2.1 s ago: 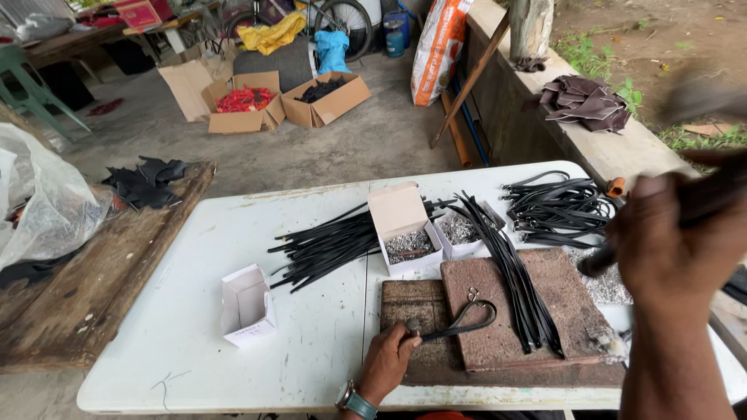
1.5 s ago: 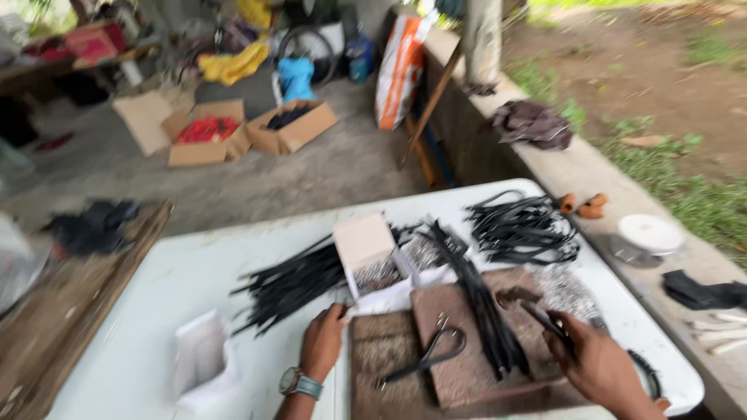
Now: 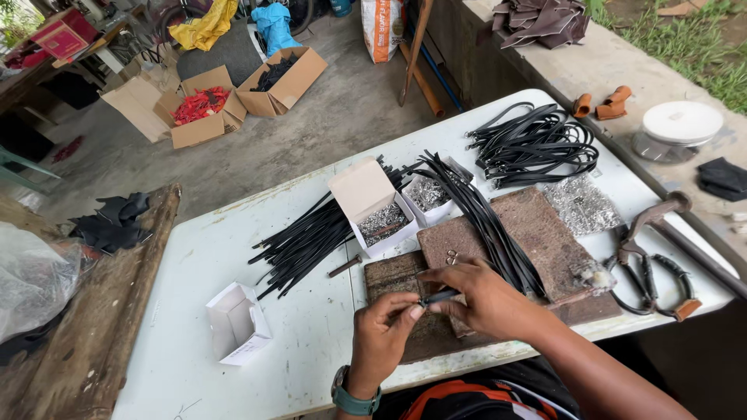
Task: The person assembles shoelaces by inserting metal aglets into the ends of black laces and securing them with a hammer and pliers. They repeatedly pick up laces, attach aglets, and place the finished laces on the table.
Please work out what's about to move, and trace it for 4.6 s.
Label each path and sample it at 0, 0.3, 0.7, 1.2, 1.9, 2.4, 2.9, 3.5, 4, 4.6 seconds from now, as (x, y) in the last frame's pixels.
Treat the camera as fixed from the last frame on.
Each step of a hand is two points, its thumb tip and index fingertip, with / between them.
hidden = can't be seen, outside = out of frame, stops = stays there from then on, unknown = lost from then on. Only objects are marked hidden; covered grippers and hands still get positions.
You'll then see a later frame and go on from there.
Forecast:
black leather strap: (441, 296) (448, 295) (473, 290) (537, 156) hidden hidden hidden hidden hidden hidden
black leather strap: hidden hidden hidden hidden hidden hidden (479, 246) (472, 244) (458, 239) (469, 244)
left hand: (418, 310)/(417, 297) (432, 318)/(428, 289) (431, 332)/(419, 305) (425, 336)/(416, 319) (424, 333)/(418, 321) (476, 317)/(468, 321) (482, 301)/(475, 307) (475, 301)/(468, 303) (474, 306)/(468, 304) (482, 312)/(470, 309)
right hand: (436, 312)/(429, 278) (440, 304)/(431, 288) (495, 287)/(485, 278) (553, 158)/(553, 144) (572, 204)/(575, 203) (581, 204)/(577, 197) (565, 223)/(556, 215) (517, 283)/(504, 275) (488, 283)/(485, 282) (486, 272)/(484, 270)

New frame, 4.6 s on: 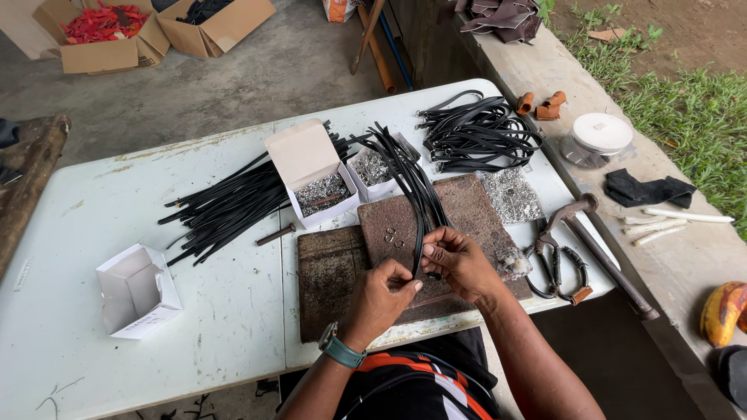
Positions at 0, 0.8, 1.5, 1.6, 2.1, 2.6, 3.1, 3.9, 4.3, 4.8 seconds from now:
black leather strap: (417, 216) (393, 206) (382, 214) (392, 210) (393, 209) (425, 213) (453, 253) (520, 207) (437, 231) (467, 208)
left hand: (421, 283)/(410, 279) (415, 257)/(418, 254) (416, 268)/(418, 259) (408, 262)/(408, 247) (423, 254)/(434, 242) (335, 184)/(342, 170) (397, 250)/(392, 232) (395, 266)/(398, 265) (433, 280)/(440, 277) (398, 255)/(396, 258)
right hand: (428, 245)/(426, 243) (432, 272)/(434, 267) (435, 269)/(428, 262) (439, 266)/(429, 261) (437, 268)/(432, 266) (501, 282)/(499, 274) (463, 254)/(458, 248) (641, 202)/(639, 198) (439, 277)/(433, 276) (453, 242)/(451, 235)

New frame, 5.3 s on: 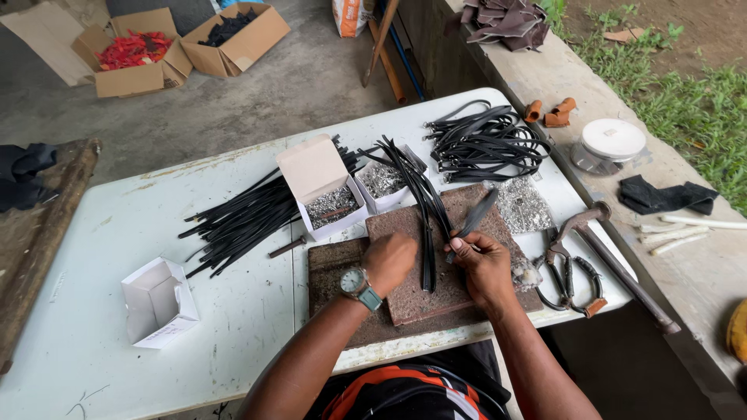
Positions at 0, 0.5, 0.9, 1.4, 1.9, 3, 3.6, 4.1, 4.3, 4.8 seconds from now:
black leather strap: (474, 217) (465, 220) (445, 230) (432, 235) (424, 240) (465, 265) (466, 273) (463, 223) (477, 263) (469, 251)
small silver clasp: hidden (424, 265) (422, 267) (421, 270) (418, 275) (413, 278) (373, 248) (393, 258) (402, 266) (402, 272)
left hand: (407, 252)/(404, 259) (417, 264)/(419, 259) (413, 267)/(412, 262) (411, 275)/(414, 274) (410, 278)/(413, 276) (410, 280)/(408, 276) (372, 253)/(370, 248) (391, 264)/(388, 257) (397, 271)/(397, 263) (397, 277)/(398, 271)
right hand: (456, 244)/(456, 239) (450, 243)/(446, 237) (440, 242)/(435, 238) (430, 250)/(423, 249) (427, 251)/(422, 249) (418, 286)/(418, 276) (425, 290)/(423, 284) (411, 279)/(414, 273) stops

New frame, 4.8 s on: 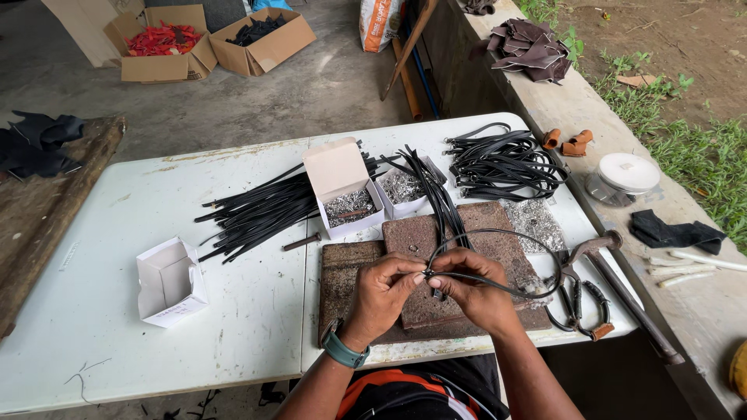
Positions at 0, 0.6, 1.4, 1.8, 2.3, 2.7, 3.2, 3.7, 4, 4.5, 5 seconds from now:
black leather strap: (496, 259) (497, 301) (423, 285) (414, 294) (402, 296) (396, 288) (403, 285) (416, 274) (419, 275) (402, 284) (421, 272)
left hand: (423, 277)/(423, 271) (422, 282)/(425, 278) (371, 301)/(369, 300) (361, 315)/(358, 315) (366, 306)/(365, 300) (362, 298)/(361, 294) (361, 307)/(363, 298) (361, 316)/(361, 303) (358, 323)/(359, 319) (356, 324)/(361, 312) (315, 247)/(314, 236)
right hand: (432, 282)/(436, 272) (433, 289)/(449, 281) (445, 291)/(449, 288) (449, 259)/(446, 242) (362, 191)/(368, 198) (359, 182)/(366, 191) (368, 257)/(365, 259) (372, 293)/(366, 277) (373, 295)/(365, 279) (374, 299)/(365, 283) (368, 299)/(369, 287)

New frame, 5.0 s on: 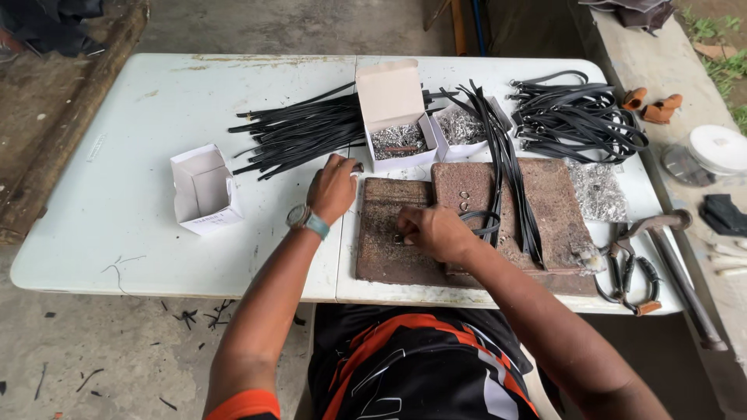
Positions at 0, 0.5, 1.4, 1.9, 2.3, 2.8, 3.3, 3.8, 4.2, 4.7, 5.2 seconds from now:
metal hammer: (676, 270) (676, 270) (676, 270) (676, 270) (676, 270) (676, 270) (676, 270) (676, 270) (676, 270) (676, 259) (655, 185)
small steel punch: (351, 168) (351, 168) (351, 168) (351, 168) (351, 168) (351, 168) (353, 168) (401, 220) (401, 226) (405, 224) (410, 230)
black leather strap: (469, 222) (466, 222) (456, 221) (466, 222) (464, 227) (465, 228) (459, 231) stops
left hand: (357, 178)/(357, 166) (398, 247)/(401, 242) (395, 256)/(400, 246) (400, 247)/(398, 238) (403, 246)/(401, 238) (398, 241)/(396, 239) (347, 173)/(353, 170) (408, 229)/(404, 215) (409, 238)/(405, 226) (409, 238)/(403, 235) (411, 239)/(406, 229)
right hand: (408, 240)/(410, 229) (412, 240)/(413, 236) (408, 235)/(406, 228) (420, 252)/(410, 234) (417, 227)/(417, 232) (429, 257)/(411, 239) (423, 266)/(401, 243) (422, 270)/(402, 247) (474, 267)/(461, 244) (673, 270)/(689, 273) (620, 191)/(646, 197)

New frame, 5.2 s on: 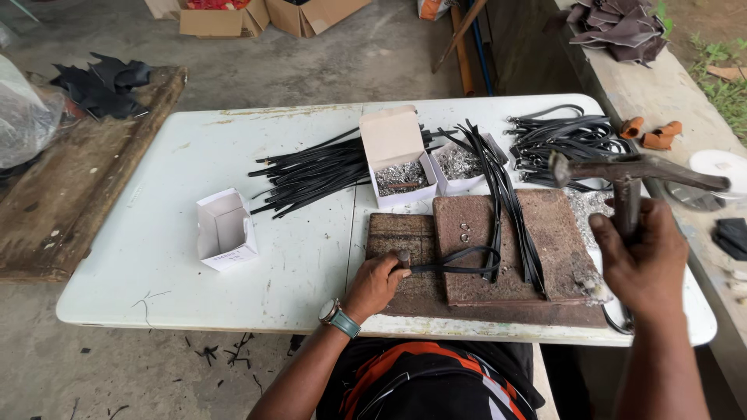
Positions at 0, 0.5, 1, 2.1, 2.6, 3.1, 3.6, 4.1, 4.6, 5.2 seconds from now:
metal hammer: (627, 210) (621, 143) (615, 225) (669, 281) stops
small steel punch: (403, 259) (401, 257) (363, 219) (345, 198) stops
black leather strap: (455, 262) (453, 261) (440, 257) (412, 274) (463, 256) (479, 256) (483, 268) (491, 266) (496, 279) (499, 307)
small silver clasp: hidden hidden (392, 268) hidden (437, 254) (456, 250) (463, 263) (468, 258) (470, 275) (468, 300)
left hand: (408, 268)/(404, 259) (407, 271)/(397, 267) (374, 237)/(369, 230) (398, 283)/(397, 269) (434, 251)/(424, 262) (449, 253)/(437, 264) (457, 257)/(445, 269) (461, 268)/(466, 244) (481, 287)/(482, 268) (465, 306)/(466, 298)
right hand: (600, 217)/(626, 222) (549, 169)/(560, 169) (606, 243)/(619, 223) (426, 287)/(424, 260) (452, 267)/(448, 250) (465, 265)/(473, 247) (476, 273)/(480, 255) (476, 272)/(480, 254) (487, 282)/(487, 272) (488, 309)/(481, 308)

